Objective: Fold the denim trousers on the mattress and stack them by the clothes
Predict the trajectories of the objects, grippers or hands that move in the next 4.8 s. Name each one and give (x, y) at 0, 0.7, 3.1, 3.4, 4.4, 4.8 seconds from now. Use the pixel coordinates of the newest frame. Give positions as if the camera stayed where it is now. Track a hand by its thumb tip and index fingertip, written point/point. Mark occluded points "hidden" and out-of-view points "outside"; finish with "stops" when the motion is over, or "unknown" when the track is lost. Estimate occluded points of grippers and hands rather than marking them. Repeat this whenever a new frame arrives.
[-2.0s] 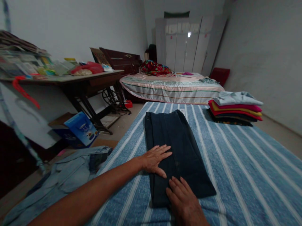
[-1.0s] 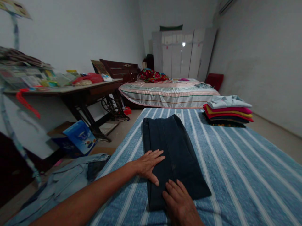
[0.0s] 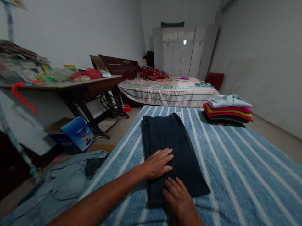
dark navy denim trousers: (172, 155) (170, 156) (163, 130) (164, 137) stops
left hand: (170, 170)/(174, 157) (177, 172)/(180, 159) (144, 125)/(152, 132) (147, 130)/(152, 133) (149, 133)/(150, 131) (149, 136)/(149, 134)
right hand: (165, 202)/(161, 192) (188, 195)/(181, 177) (165, 111)/(168, 111) (167, 119)/(170, 119) (171, 116)/(174, 116) (171, 118)/(172, 119)

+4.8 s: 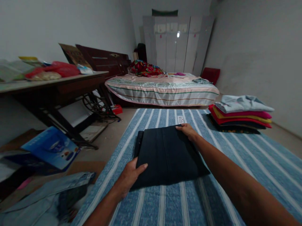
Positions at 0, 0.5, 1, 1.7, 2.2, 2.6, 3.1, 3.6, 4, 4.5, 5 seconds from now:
left hand: (150, 163)/(149, 155) (150, 161)/(151, 157) (151, 158)/(150, 154) (151, 169)/(151, 163) (151, 167)/(149, 161) (145, 164)/(144, 163) (141, 169)/(137, 166) (139, 171)/(139, 174) (138, 176)/(138, 170) (174, 151)/(167, 142) (173, 152)/(164, 141)
right hand: (175, 128)/(176, 129) (174, 134)/(175, 133) (175, 134)/(176, 132) (178, 139)/(177, 139) (178, 137)/(178, 139) (188, 154)/(185, 154) (188, 157)/(186, 156) (189, 158)/(187, 156) (189, 159)/(188, 157) (190, 157)/(187, 155) (190, 155)/(190, 148)

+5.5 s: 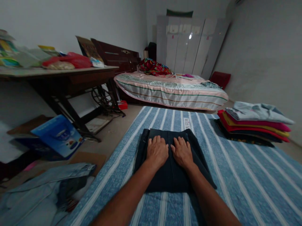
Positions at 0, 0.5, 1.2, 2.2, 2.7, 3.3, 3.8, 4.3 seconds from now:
dark navy denim trousers: (171, 160) (173, 161) (172, 157) (176, 161) (171, 160) (169, 158) (167, 159) (200, 158)
left hand: (168, 145)/(165, 142) (169, 143)/(163, 134) (175, 153)/(168, 142) (169, 168)/(161, 155) (145, 164)/(143, 155) (150, 151)/(145, 151) (149, 149)/(148, 148) unknown
right hand: (172, 146)/(174, 140) (172, 147)/(178, 139) (176, 168)/(181, 154) (189, 181)/(191, 166) (203, 171)/(202, 162) (194, 146)/(198, 152) (193, 151)/(193, 146) (238, 154)/(231, 143)

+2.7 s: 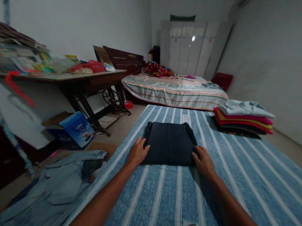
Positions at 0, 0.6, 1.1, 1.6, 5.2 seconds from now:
dark navy denim trousers: (169, 144) (169, 141) (169, 141) (218, 137) outside
left hand: (148, 145)/(147, 139) (152, 136)/(149, 137) (152, 135)/(151, 134) unknown
right hand: (193, 152)/(194, 146) (188, 135)/(191, 139) (187, 138)/(187, 135) (219, 137)/(216, 130) (242, 151)/(245, 147)

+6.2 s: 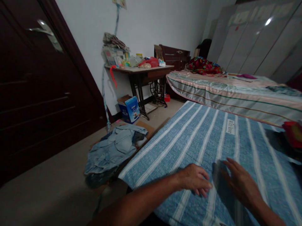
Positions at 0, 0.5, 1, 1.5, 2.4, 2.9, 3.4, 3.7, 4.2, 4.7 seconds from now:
light blue jeans: (115, 147) (115, 147) (112, 149) (109, 128) (207, 147) (207, 144) (211, 137) (246, 141) (216, 176) (207, 174)
left hand: (215, 190)/(210, 182) (127, 146)/(126, 144) (116, 166)/(115, 168) (100, 105)/(104, 106) (180, 146)/(184, 139) (179, 140)/(182, 132) (178, 113)/(179, 111) (215, 102)/(217, 101) (217, 166)/(215, 167) (194, 143)/(194, 132)
right hand: (223, 171)/(222, 162) (195, 175)/(196, 166) (195, 175)/(195, 166) (194, 174)/(194, 166) (227, 187)/(219, 186) (244, 182)/(250, 186) (271, 170)/(265, 174) outside outside outside

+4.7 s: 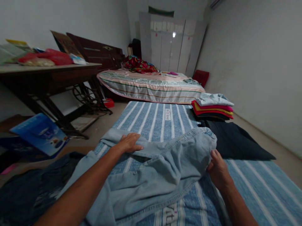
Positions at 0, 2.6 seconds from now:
light blue jeans: (156, 173) (175, 160)
right hand: (210, 151)/(208, 145) (198, 151)/(195, 150)

